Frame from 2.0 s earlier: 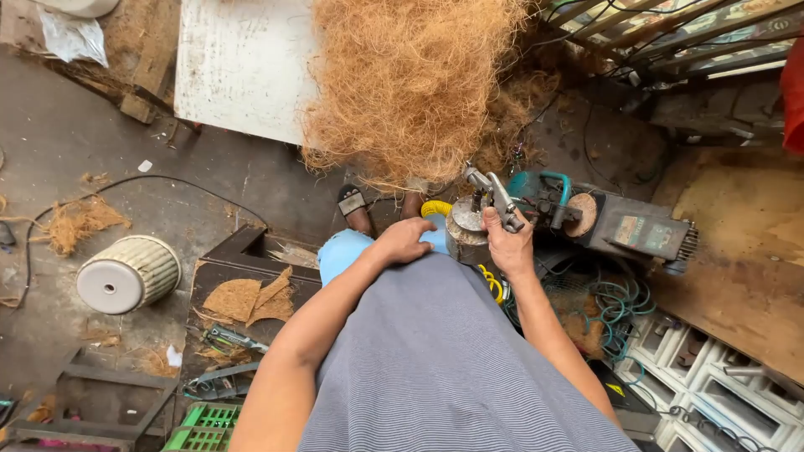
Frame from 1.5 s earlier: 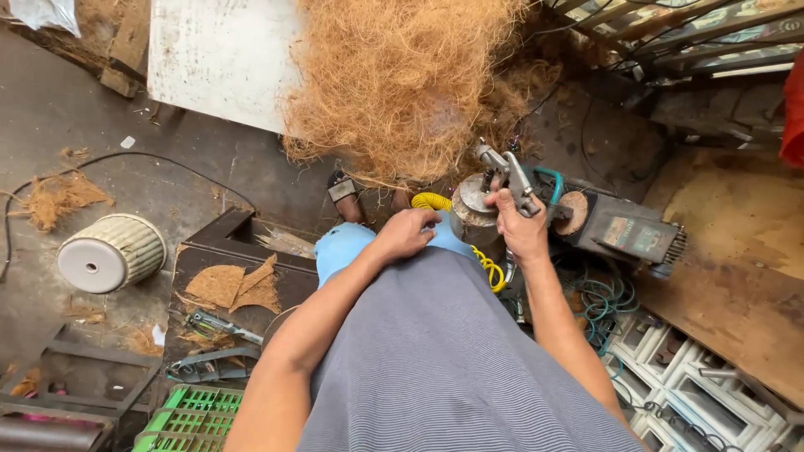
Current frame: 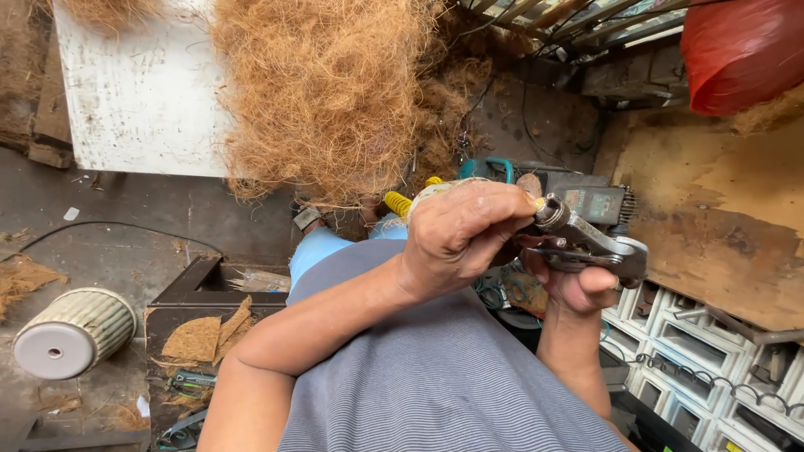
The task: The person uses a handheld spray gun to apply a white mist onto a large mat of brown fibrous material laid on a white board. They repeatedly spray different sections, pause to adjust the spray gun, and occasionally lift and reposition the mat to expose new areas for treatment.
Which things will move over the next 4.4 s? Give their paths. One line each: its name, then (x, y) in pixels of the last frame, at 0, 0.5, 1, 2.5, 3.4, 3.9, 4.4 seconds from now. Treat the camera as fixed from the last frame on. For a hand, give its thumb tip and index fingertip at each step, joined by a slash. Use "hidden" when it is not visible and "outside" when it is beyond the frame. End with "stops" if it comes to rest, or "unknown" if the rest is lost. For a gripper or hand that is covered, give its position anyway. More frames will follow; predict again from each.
metal spray gun with canister: (555, 234) (544, 228) (540, 223) (535, 231) (534, 223) (518, 232) (467, 199)
yellow coiled air hose: (400, 203) (392, 205) (389, 204) hidden (481, 269) (458, 262) (438, 256)
left hand: (527, 216)/(533, 212) (517, 205)/(529, 185) (509, 195)/(524, 188) (504, 204)/(510, 183) (475, 193)/(500, 197) (460, 201)/(465, 184) (373, 230)/(378, 209)
right hand: (623, 281)/(525, 248) (621, 273)/(521, 262) (624, 272)/(527, 268) (597, 269)/(527, 239) (579, 259)/(524, 217) (597, 261)/(531, 236) (497, 204)/(477, 190)

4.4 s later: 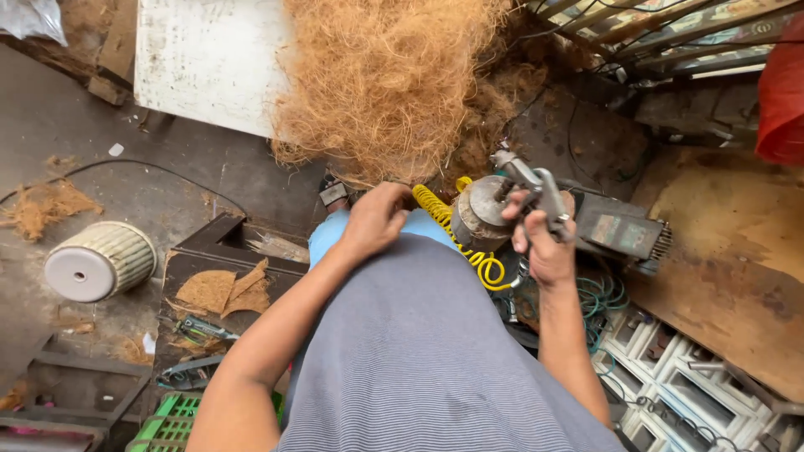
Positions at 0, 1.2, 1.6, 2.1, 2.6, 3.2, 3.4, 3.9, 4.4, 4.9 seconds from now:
metal spray gun with canister: (509, 198) (500, 102) (523, 18) outside outside (495, 115) (470, 177) (425, 224) (396, 214) (335, 184)
yellow coiled air hose: (467, 251) (457, 200) (481, 158) (492, 109) (492, 102) (467, 207) (439, 246) (384, 229) (389, 289) (310, 238)
left hand: (404, 214)/(414, 194) (371, 193)/(373, 172) (379, 192)/(379, 172) (375, 184)/(375, 164) (377, 179)/(375, 160) (373, 182)/(374, 161) (362, 190)/(366, 167) (355, 229)/(363, 222) (377, 281)/(375, 270) (316, 310)/(353, 307)
right hand: (541, 209)/(520, 192) (516, 83)/(507, 110) outside/(535, 24) outside outside (511, 99)/(502, 122) (482, 163)/(475, 183) (430, 220)/(426, 220) (401, 213)/(396, 215) (341, 179)/(328, 200)

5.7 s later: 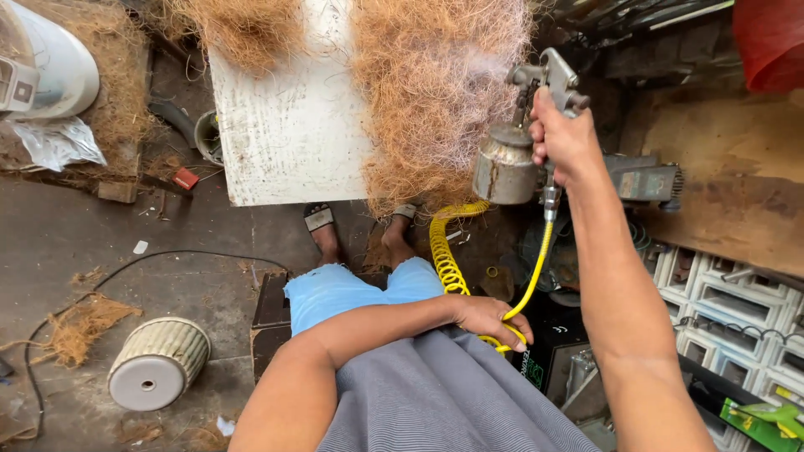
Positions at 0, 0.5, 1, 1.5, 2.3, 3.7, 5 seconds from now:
metal spray gun with canister: (523, 121) (537, 30) outside (493, 20) (493, 209) (341, 201) outside
yellow coiled air hose: (452, 279) (480, 255) (518, 237) (466, 267) (423, 291) (237, 241) (202, 173)
left hand: (524, 348)/(530, 341) (559, 275)/(570, 273) (570, 211)/(579, 223) (515, 236)/(530, 257) (456, 336)/(458, 320) (250, 302)/(246, 297) (224, 159)/(217, 187)
right hand: (543, 88)/(533, 119) outside/(551, 16) outside outside (496, 177)/(498, 224) (345, 190)/(349, 202) outside

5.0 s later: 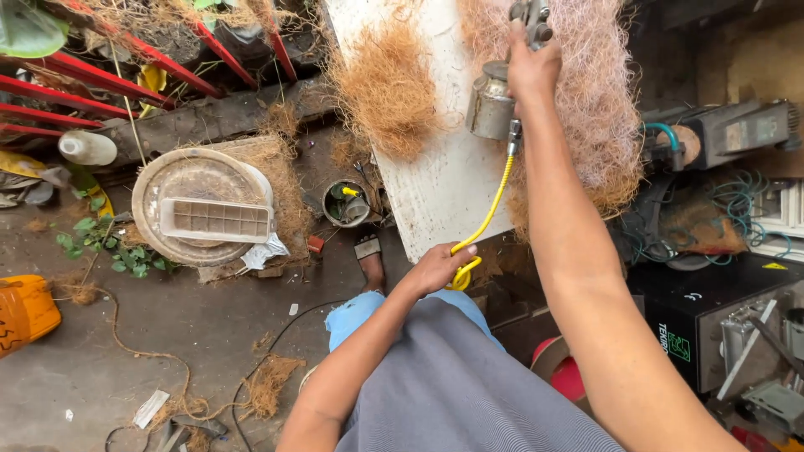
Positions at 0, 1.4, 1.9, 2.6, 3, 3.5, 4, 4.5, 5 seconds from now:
metal spray gun with canister: (505, 73) (556, 259) (624, 281) (759, 229) outside (731, 127) outside outside outside
yellow coiled air hose: (462, 261) (485, 301) (531, 302) (650, 300) (725, 262) (701, 196) (753, 126) (734, 75) (734, 57)
left hand: (476, 248)/(466, 267) (478, 361)/(476, 345) (526, 366)/(515, 347) (674, 350)/(645, 333) (781, 310)/(732, 291) (772, 224)/(729, 227) outside/(776, 117) (803, 4)/(788, 27) outside
right hand: (517, 22)/(519, 47) (556, 249)/(548, 258) (634, 279)/(623, 295) (785, 227)/(761, 230) outside (746, 112)/(735, 127) outside outside outside

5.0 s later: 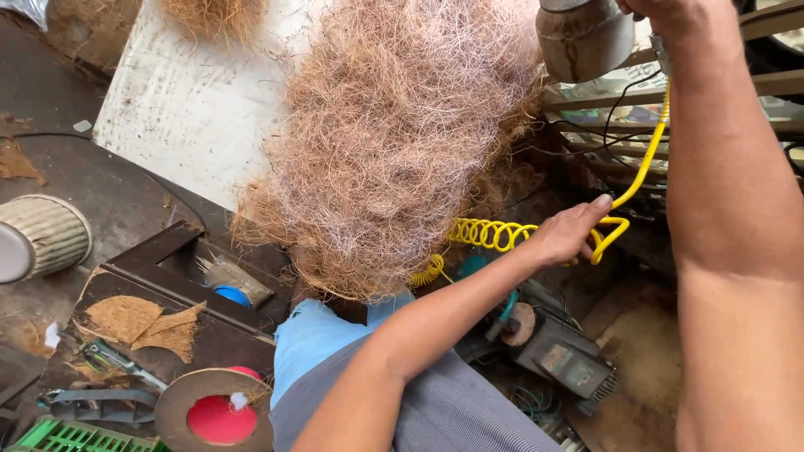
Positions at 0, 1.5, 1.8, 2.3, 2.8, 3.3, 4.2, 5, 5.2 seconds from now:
metal spray gun with canister: (585, 28) (346, 368) (290, 356) (326, 383) (282, 412) outside outside outside (308, 406)
yellow coiled air hose: (515, 235) (329, 451) (344, 366) outside (321, 413) (296, 447) outside outside outside
left hand: (611, 197)/(606, 219) (219, 211)/(240, 203) (229, 206)/(258, 203) (216, 217)/(230, 212) (263, 351)/(276, 331) outside outside (234, 387)/(265, 348) (195, 315)/(204, 286)
right hand: outside (350, 379)/(345, 376) (279, 360)/(290, 362) (320, 388)/(326, 390) (275, 430)/(290, 417) outside outside outside (303, 415)/(309, 413)

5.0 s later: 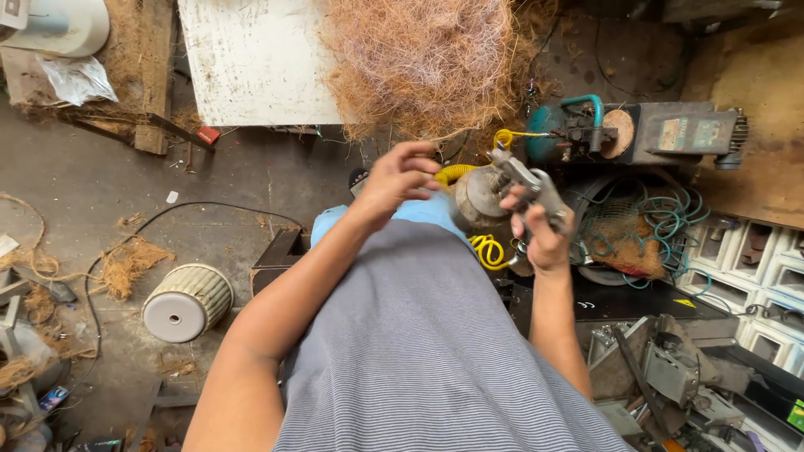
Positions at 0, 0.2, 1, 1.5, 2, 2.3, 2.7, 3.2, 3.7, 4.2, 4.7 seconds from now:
metal spray gun with canister: (509, 191) (489, 186) (431, 164) (502, 175) (543, 108) (568, 3) outside outside outside outside outside
yellow coiled air hose: (485, 249) (483, 240) (490, 169) (487, 241) (514, 203) (543, 114) (574, 47) outside outside outside (587, 29)
left hand: (427, 179)/(430, 147) (357, 191)/(349, 174) (326, 205)/(318, 202) (333, 194)/(325, 192) (348, 186)/(340, 184) (380, 148)/(368, 145) (399, 100)/(373, 107) (391, 68)/(368, 89) (396, 71)/(371, 89) (394, 75)/(370, 92) (355, 90)/(341, 101)
right hand: (539, 206)/(519, 188) (490, 191)/(492, 195) (425, 172)/(434, 178) (506, 167)/(505, 188) (551, 95)/(549, 134) outside/(571, 18) outside outside outside outside outside

